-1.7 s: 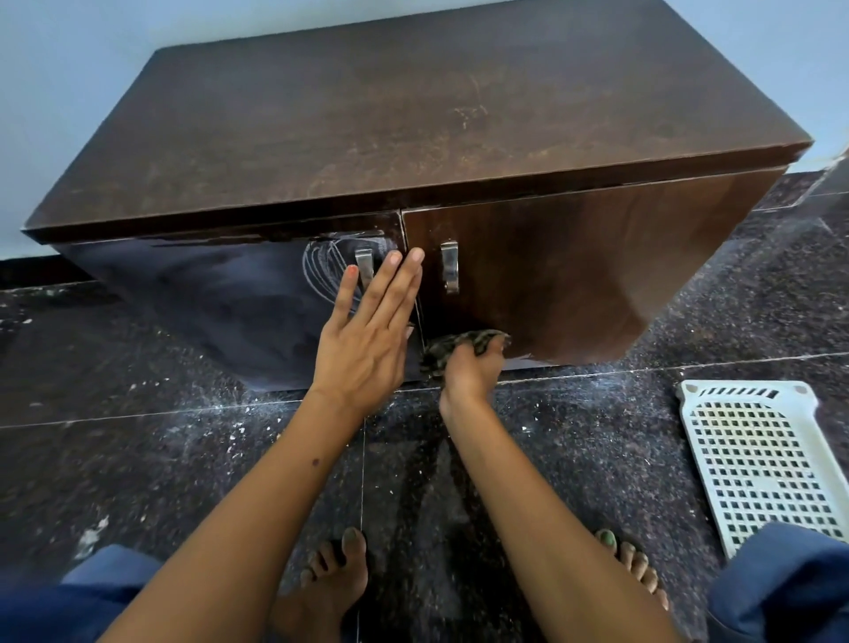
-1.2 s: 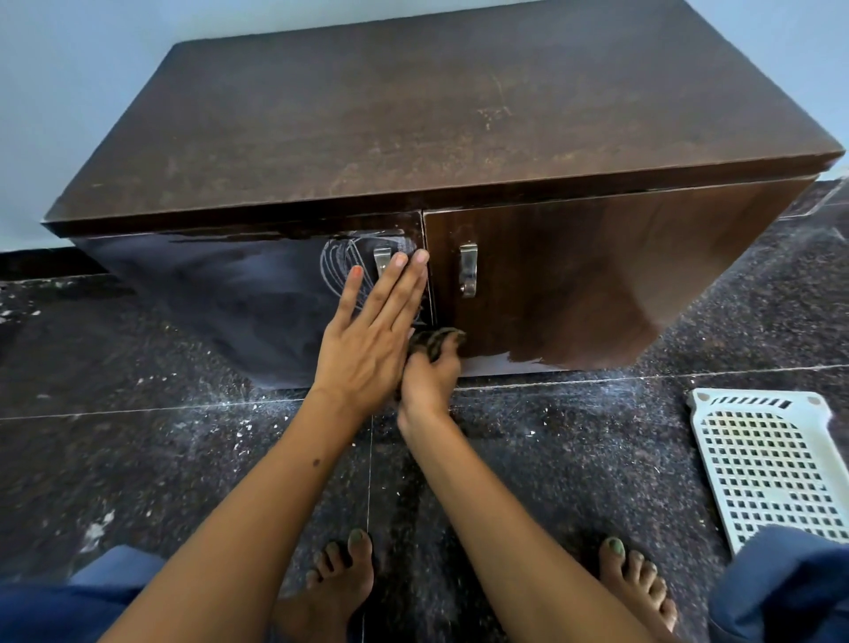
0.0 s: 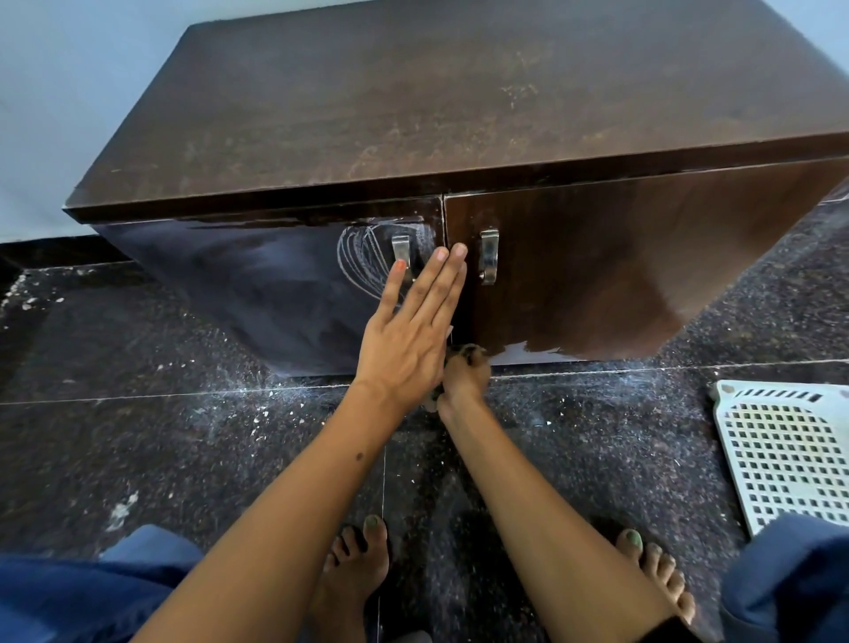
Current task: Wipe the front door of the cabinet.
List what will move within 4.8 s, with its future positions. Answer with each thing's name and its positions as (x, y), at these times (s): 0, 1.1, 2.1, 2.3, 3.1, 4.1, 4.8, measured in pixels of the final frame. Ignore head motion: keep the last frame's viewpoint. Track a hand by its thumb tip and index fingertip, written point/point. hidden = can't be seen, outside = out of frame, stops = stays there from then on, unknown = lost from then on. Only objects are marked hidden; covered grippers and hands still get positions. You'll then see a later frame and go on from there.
dark checkered cloth: (464, 354) (465, 380) (498, 360) (513, 349) (556, 365) (584, 306) (669, 266)
left hand: (446, 316)/(459, 253) (449, 315)/(457, 253) (471, 328)/(472, 263) (474, 326)/(469, 263) (476, 326)/(469, 263) stops
right hand: (447, 358)/(455, 343) (476, 369)/(469, 365) (512, 359)/(517, 344) (515, 346)/(543, 340) (568, 365)/(567, 352) (551, 326)/(609, 296) (634, 289)/(712, 249)

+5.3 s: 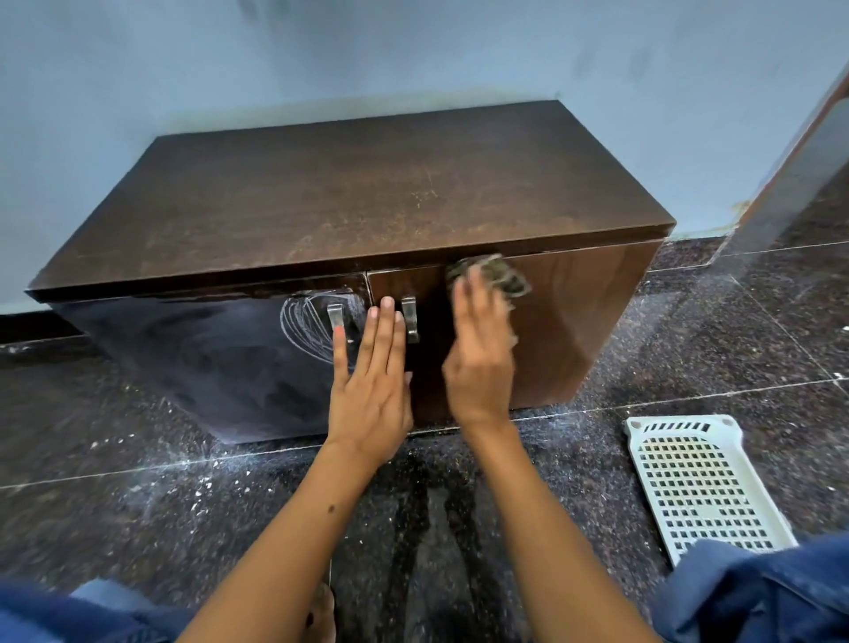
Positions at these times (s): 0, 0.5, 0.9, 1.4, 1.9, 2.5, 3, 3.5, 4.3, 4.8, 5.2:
dark checkered cloth: (491, 280) (475, 297) (445, 363) (395, 355) (377, 347) (379, 352) (370, 334) (360, 314) (365, 347) (363, 367) (354, 348)
left hand: (405, 368)/(392, 311) (386, 367)/(373, 310) (360, 379)/(341, 323) (343, 371)/(307, 319) (290, 333)/(335, 321) (324, 318)/(343, 320) (333, 318)/(351, 317) (320, 317)/(353, 320) (326, 303)/(358, 321) (303, 297)/(358, 319) (263, 276)/(329, 302)
right hand: (477, 328)/(470, 277) (449, 336)/(443, 291) (432, 411)/(417, 357) (373, 359)/(389, 324) (364, 396)/(366, 346) (364, 390)/(359, 348) unknown

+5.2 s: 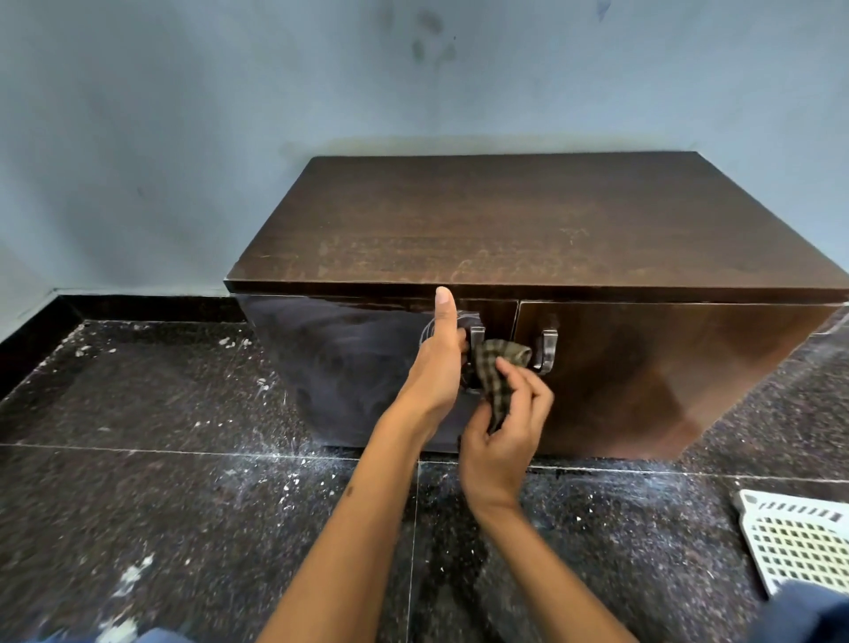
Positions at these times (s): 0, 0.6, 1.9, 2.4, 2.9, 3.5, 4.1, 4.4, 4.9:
dark checkered cloth: (496, 371) (489, 340) (456, 313) (466, 359) (503, 353) (488, 361) (492, 360) (484, 387) (465, 307)
left hand: (442, 293)/(468, 323) (443, 298)/(470, 321) (416, 307)/(392, 287) (445, 321)/(424, 301) (464, 314)/(428, 296) (459, 322)/(422, 301) (461, 327)/(420, 302) (450, 325)/(418, 302) (359, 293)/(391, 298)
right hand: (490, 404)/(502, 361) (483, 366)/(495, 323) (426, 363)/(448, 312) (425, 406)/(431, 351) (495, 385)/(510, 342) (499, 368)/(496, 338) (505, 367)/(495, 335) (491, 394)/(491, 362) (441, 333)/(437, 301)

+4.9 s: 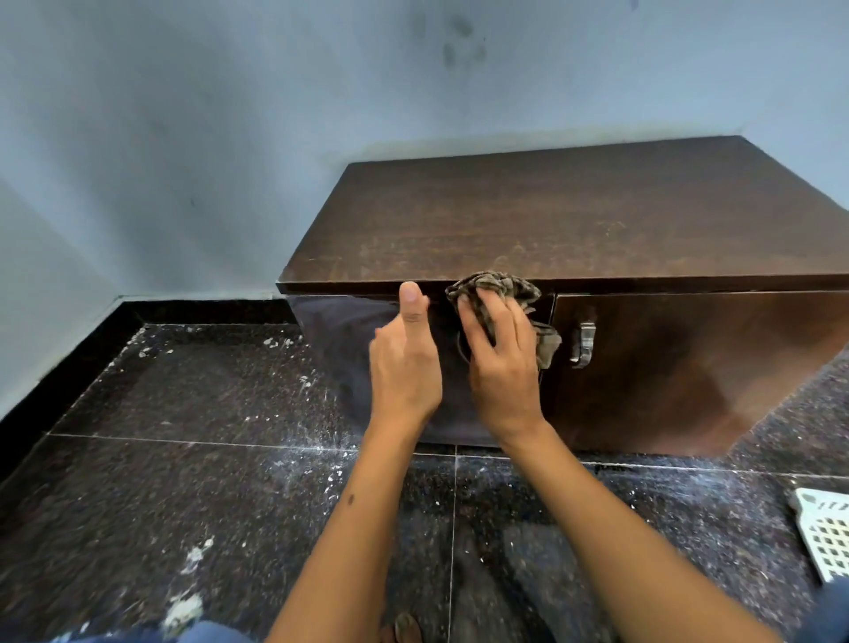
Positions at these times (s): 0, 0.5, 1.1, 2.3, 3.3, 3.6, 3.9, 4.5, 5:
dark checkered cloth: (501, 302) (467, 331) (457, 332) (422, 329) (369, 326) (370, 320) (383, 328) (356, 339) (381, 345)
left hand: (404, 290)/(429, 295) (347, 316)/(317, 261) (293, 300)/(282, 290) (298, 307)/(286, 287) (289, 322)/(283, 271) (290, 320)/(285, 270) (286, 315)/(285, 267) (277, 323)/(273, 276) (303, 363)/(297, 306)
right hand: (479, 328)/(473, 297) (440, 353)/(424, 325) (435, 351)/(416, 330) (395, 350)/(376, 329) (341, 352)/(323, 332) (341, 346)/(325, 323) (351, 353)/(336, 332) (322, 375)/(303, 343) (357, 384)/(339, 364)

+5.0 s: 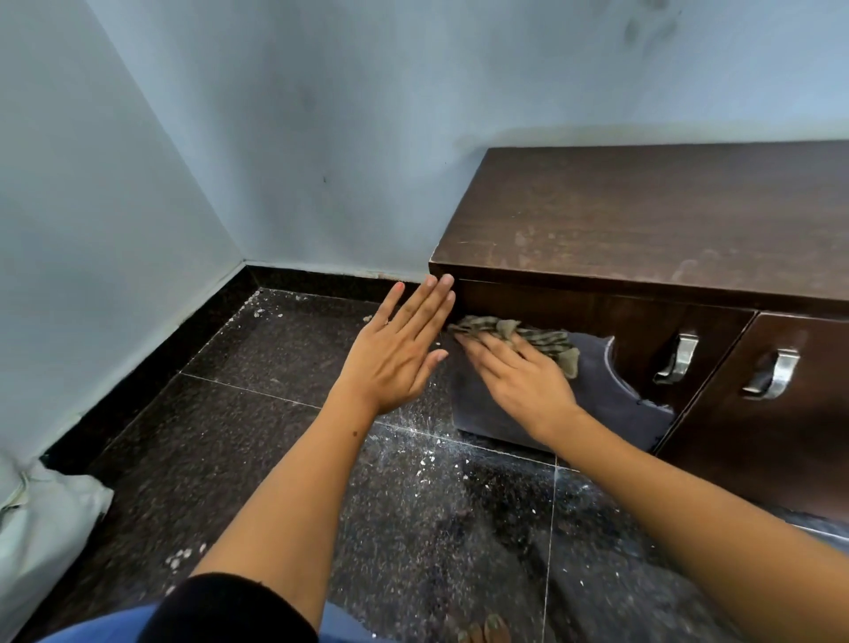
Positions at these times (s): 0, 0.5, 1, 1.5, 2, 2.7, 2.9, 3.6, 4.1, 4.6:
dark checkered cloth: (517, 339) (582, 347) (543, 354) (535, 361) (528, 352) (504, 368) (501, 357) (516, 369) (516, 359) (520, 354)
left hand: (444, 347)/(444, 289) (465, 349)/(460, 292) (464, 350)/(460, 294) (459, 347)/(459, 293) (457, 347)/(458, 294) (456, 346)/(458, 295) (461, 346)/(459, 295) stops
right hand: (489, 376)/(468, 353) (557, 376)/(536, 345) (521, 384)/(494, 357) (512, 392)/(488, 369) (500, 385)/(482, 363) (481, 400)/(456, 365) (476, 403)/(459, 362) (490, 400)/(474, 372) (492, 382)/(480, 359) (496, 379)/(480, 354)

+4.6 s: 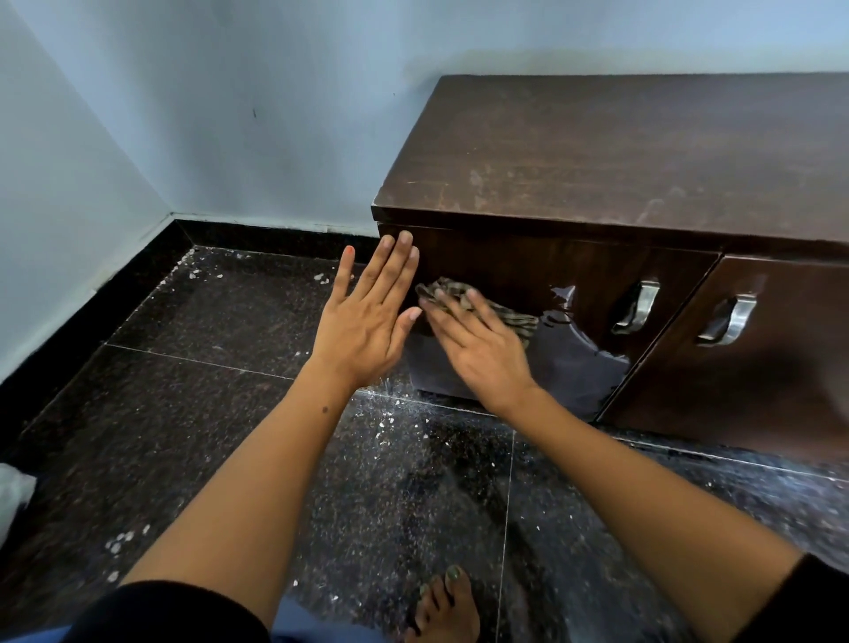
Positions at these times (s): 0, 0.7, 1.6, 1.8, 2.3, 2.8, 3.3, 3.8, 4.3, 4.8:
dark checkered cloth: (478, 309) (472, 345) (493, 341) (499, 340) (584, 411) (595, 290) (573, 336) (593, 324) (568, 316) (580, 341)
left hand: (416, 304)/(408, 248) (415, 304)/(407, 246) (438, 307)/(413, 249) (455, 318)/(433, 257) (469, 311)/(453, 247) (475, 308)/(454, 248) (474, 307)/(453, 248) (462, 307)/(443, 248) (447, 307)/(420, 248) (451, 307)/(422, 249)
right hand: (452, 337)/(436, 311) (443, 376)/(420, 341) (460, 373)/(446, 351) (492, 375)/(462, 341) (571, 392)/(585, 353) (592, 326)/(572, 283) (569, 382)/(550, 328) (582, 357)/(570, 314) (563, 361)/(549, 313) (579, 383)/(548, 339)

